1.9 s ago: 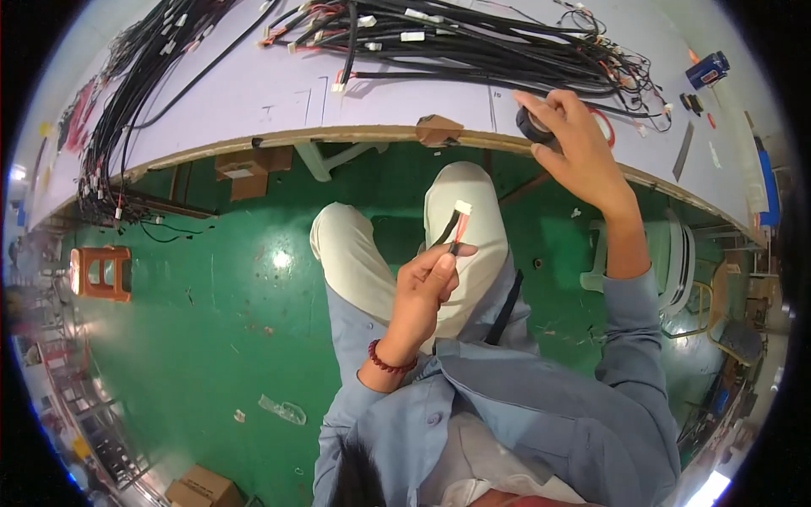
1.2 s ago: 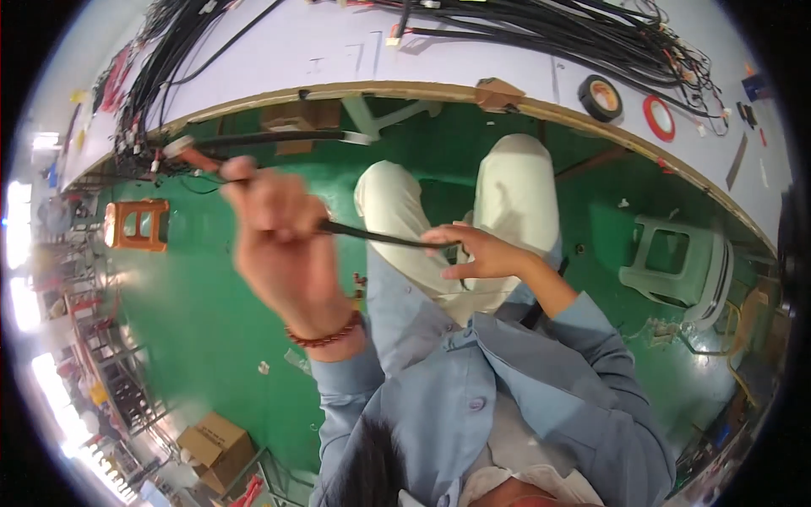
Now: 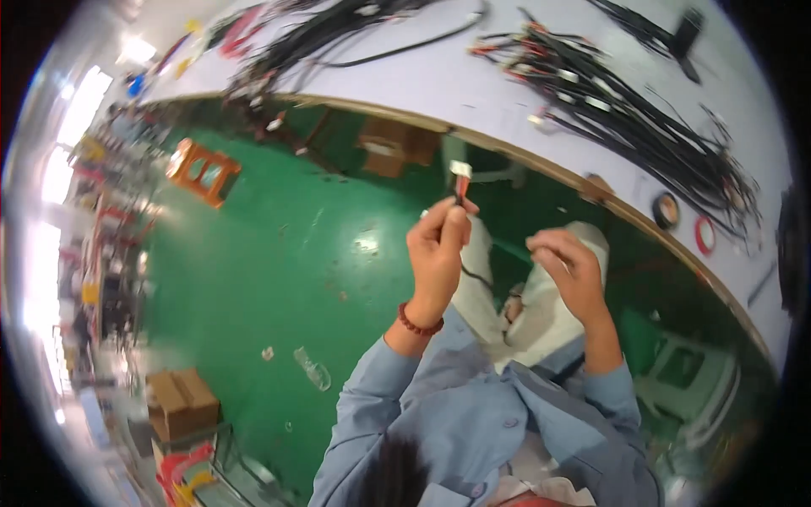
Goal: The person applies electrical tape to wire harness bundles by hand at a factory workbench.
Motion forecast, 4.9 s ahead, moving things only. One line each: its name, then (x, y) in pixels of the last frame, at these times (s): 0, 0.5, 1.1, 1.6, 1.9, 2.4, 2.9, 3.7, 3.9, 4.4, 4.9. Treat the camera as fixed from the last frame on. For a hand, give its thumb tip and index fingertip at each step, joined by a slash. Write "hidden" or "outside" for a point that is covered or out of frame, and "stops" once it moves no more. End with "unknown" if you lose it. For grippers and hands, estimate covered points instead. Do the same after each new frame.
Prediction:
black electrical tape roll: (667, 210) (667, 210) (660, 229) (560, 306) (559, 310) (566, 316) (568, 324) (555, 291) (560, 309) (557, 330) (549, 295)
black wire harness with white connectors: (459, 203) (574, 262) (569, 284) (560, 313) (556, 315) (558, 313) (555, 307) (555, 316) (562, 323) (543, 303) (545, 315)
left hand: (456, 208)/(470, 209) (567, 271)/(574, 270) (564, 290)/(573, 291) (560, 313)/(559, 292) (556, 317)/(555, 288) (560, 317)/(559, 293) (553, 316)/(555, 305) (548, 314)/(541, 327) (548, 321)/(540, 340) (529, 306)/(531, 304) (538, 313)/(533, 328)
right hand: (540, 260)/(535, 250) (583, 255)/(575, 261) (650, 246)/(655, 211) (555, 313)/(549, 305) (572, 311)/(552, 294) (575, 333)/(560, 291) (573, 338)/(557, 306) (553, 339)/(552, 304) (566, 328)/(564, 266) (560, 329)/(543, 316) (546, 330)/(548, 287)

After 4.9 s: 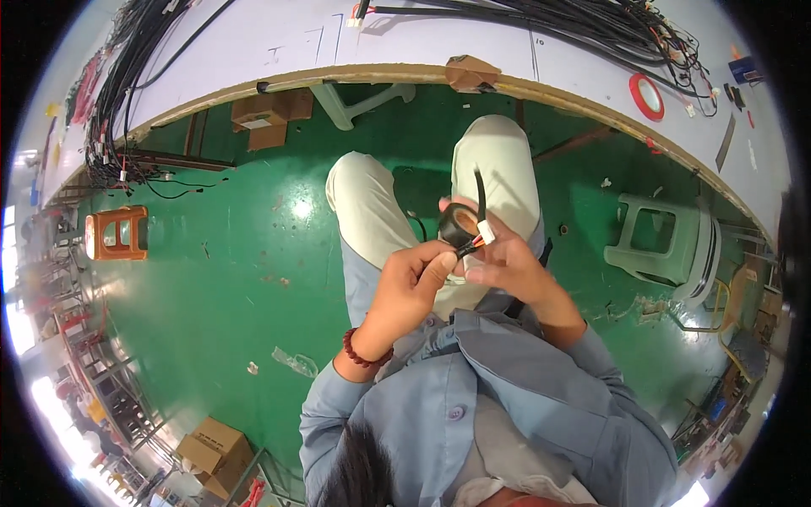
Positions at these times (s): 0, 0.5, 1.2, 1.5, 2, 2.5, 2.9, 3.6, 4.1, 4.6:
black electrical tape roll: (459, 224) (494, 249) (570, 62) (586, 59) stops
red tape roll: (648, 96) (648, 96) (648, 96) (648, 96) (648, 96) (648, 96) (648, 96) (535, 213) (489, 217) (496, 230)
black wire harness with white connectors: (463, 251) (458, 238) (434, 184) (451, 196) (476, 213) (490, 224) (479, 199) (478, 204) (488, 234) (492, 243)
left hand: (451, 253)/(455, 268) (439, 244)/(442, 243) (418, 179)/(447, 189) (450, 196)/(465, 201) (472, 226)/(476, 209) (476, 234)/(488, 223) (467, 208)/(482, 214) (481, 225)/(469, 183) (492, 252)/(476, 205) (488, 258)/(479, 224)
right hand: (469, 269)/(456, 213) (466, 254)/(461, 239) (554, 70)/(562, 48) (472, 189)/(459, 156) (514, 188)/(482, 183) (516, 205)/(495, 192) (644, 108)/(653, 77) (553, 221)/(519, 207) (511, 225)/(472, 209) (514, 254)/(489, 203)

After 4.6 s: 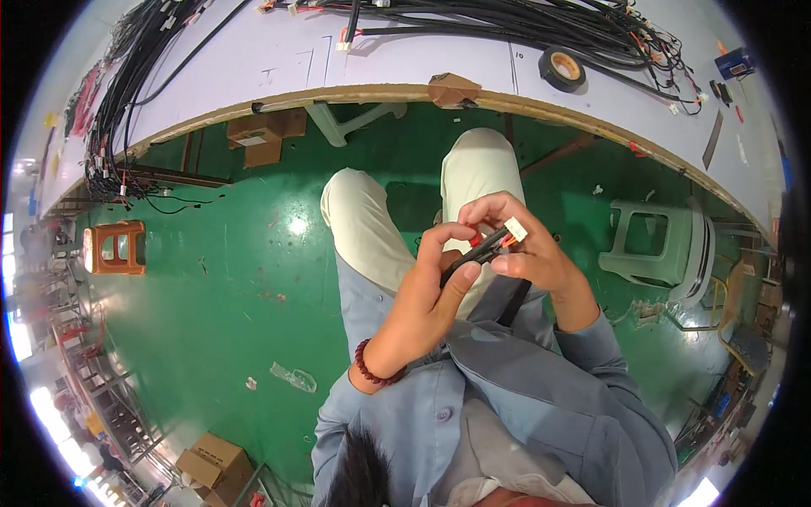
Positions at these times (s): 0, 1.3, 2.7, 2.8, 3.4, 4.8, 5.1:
red tape roll: (482, 241) (490, 241) (467, 233) (466, 231) (668, 101) hidden hidden
black wire harness with white connectors: (478, 253) (455, 247) (448, 220) (449, 216) (368, 196) (320, 210) (339, 201)
left hand: (474, 268)/(465, 235) (463, 256)/(448, 239) (443, 243)/(434, 202) (440, 240)/(430, 200) (365, 204)/(370, 197) (310, 220)/(335, 203) (325, 215)/(351, 204)
right hand: (499, 263)/(473, 215) (495, 266)/(496, 243) (458, 250)/(445, 223) (459, 249)/(446, 226) (628, 100)/(632, 95) outside outside

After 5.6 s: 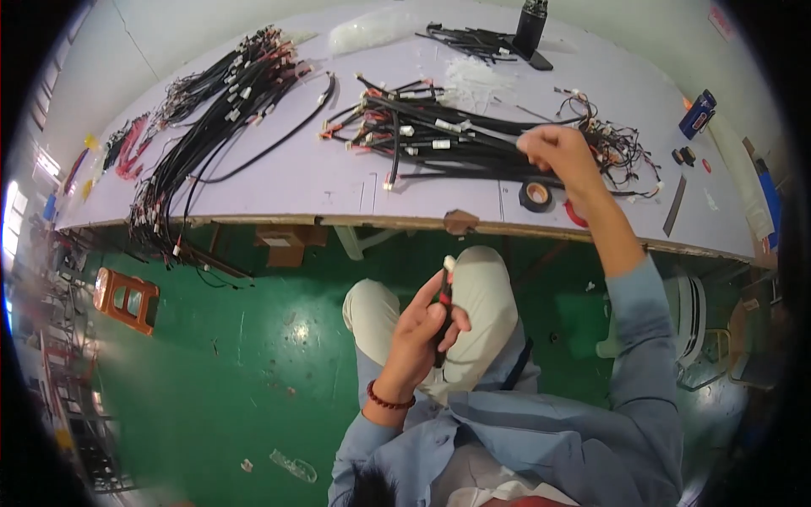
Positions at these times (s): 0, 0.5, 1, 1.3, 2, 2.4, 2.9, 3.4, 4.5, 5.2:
black wire harness with white connectors: (445, 304) (450, 296) (456, 306) (460, 307) (449, 305) (454, 307) (454, 304) (463, 307) (461, 351) (467, 352)
white zip tie: (493, 133) (471, 306) (465, 312) (463, 316) (457, 315) (455, 318) (459, 313) (455, 307) (471, 346) (479, 344)
left hand: (438, 304)/(447, 270) (444, 311)/(456, 293) (450, 316)/(456, 301) (451, 321)/(453, 302) (439, 316)/(440, 304) (445, 320)/(445, 304) (445, 316)/(444, 299) (456, 324)/(454, 305) (462, 354)/(455, 332) (474, 358)/(473, 339)
right hand: (524, 145)/(524, 151) (494, 311)/(492, 312) (485, 332)/(484, 324) (472, 336)/(474, 327) (486, 314)/(476, 318) (468, 326)/(468, 321) (470, 326)/(473, 321) (466, 324)/(475, 322) (467, 327)/(464, 329) (468, 323)/(473, 323)

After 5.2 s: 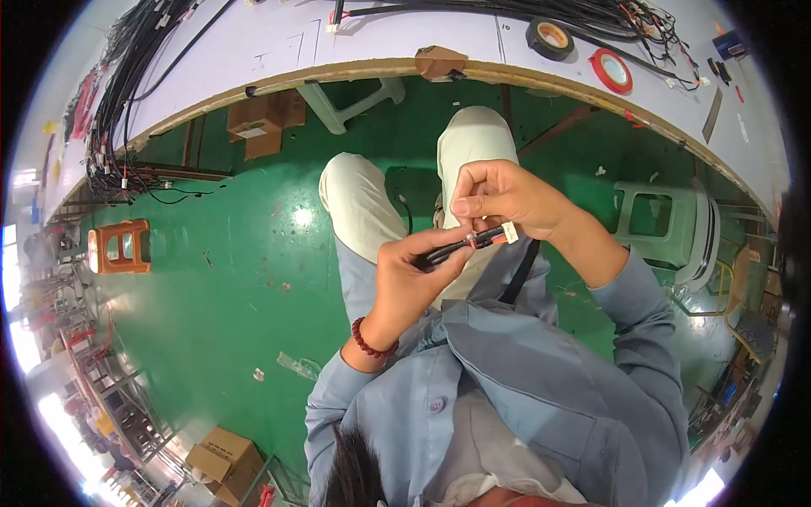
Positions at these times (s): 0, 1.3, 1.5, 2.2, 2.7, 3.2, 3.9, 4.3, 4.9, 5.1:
black electrical tape roll: (550, 38) (550, 38) (550, 38) (548, 49) (460, 215) (470, 178) (450, 214) (461, 230) (441, 184) (465, 212)
black wire harness with white connectors: (456, 247) (327, 247) (403, 240) (428, 184) (429, 201) (404, 195) (440, 222) (440, 220) (439, 213) (451, 229)
left hand: (465, 255)/(465, 229) (191, 274)/(172, 267) (250, 313)/(239, 308) (412, 203)/(430, 183) (416, 218)/(429, 192) (395, 210)/(391, 165) (429, 234)/(420, 189) (427, 239)/(432, 213) (427, 223)/(428, 232) (438, 238)/(437, 245)
right hand: (456, 208)/(462, 208) (439, 248)/(423, 230) (479, 231)/(469, 212) (553, 72)/(532, 30) (455, 214)/(444, 216) (485, 189)/(455, 181) (466, 251)/(428, 189) (469, 262)/(434, 204) (463, 241)/(461, 191) (464, 246)/(437, 189)

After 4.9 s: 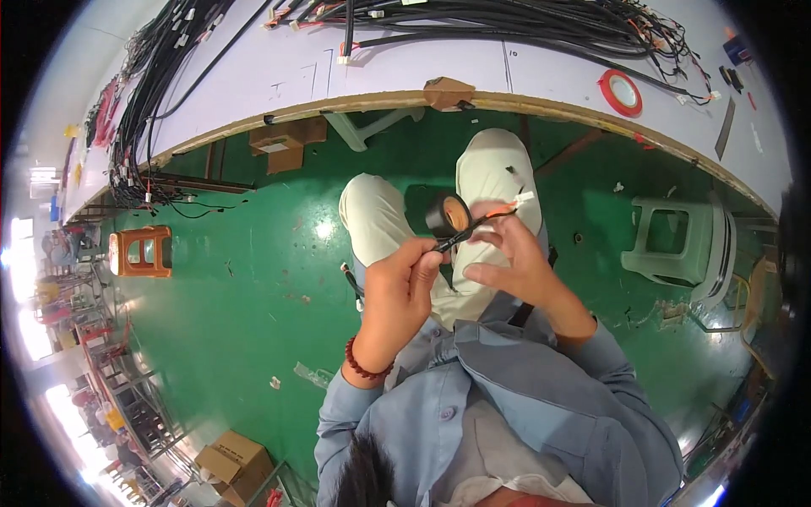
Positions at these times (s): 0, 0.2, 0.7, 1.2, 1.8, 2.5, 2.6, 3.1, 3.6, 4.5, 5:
black electrical tape roll: (449, 217) (468, 246) (453, 225) (466, 260) (448, 227) (457, 284) (473, 247) (538, 68) (544, 66) (544, 66) hidden
black wire harness with white connectors: (449, 242) (459, 257) (453, 248) (452, 265) (450, 246) (426, 250) (399, 207) (268, 237) (250, 245) (327, 267) (88, 81)
left hand: (436, 252)/(439, 260) (447, 267)/(446, 273) (435, 259)/(446, 246) (448, 271)/(450, 270) (442, 258)/(438, 247) (416, 240)/(419, 238) (376, 225)/(379, 225) (250, 228)/(264, 202) (222, 230)/(214, 170) (202, 263)/(182, 231) (68, 194)/(71, 180)
right hand: (471, 269)/(471, 220) (470, 274)/(446, 220) (513, 216)/(470, 261) (473, 292)/(444, 245) (504, 304)/(494, 311) (445, 263)/(441, 274) (481, 369)/(487, 376) (531, 65)/(538, 49) (342, 269)/(321, 234) (475, 276)/(455, 252) unknown

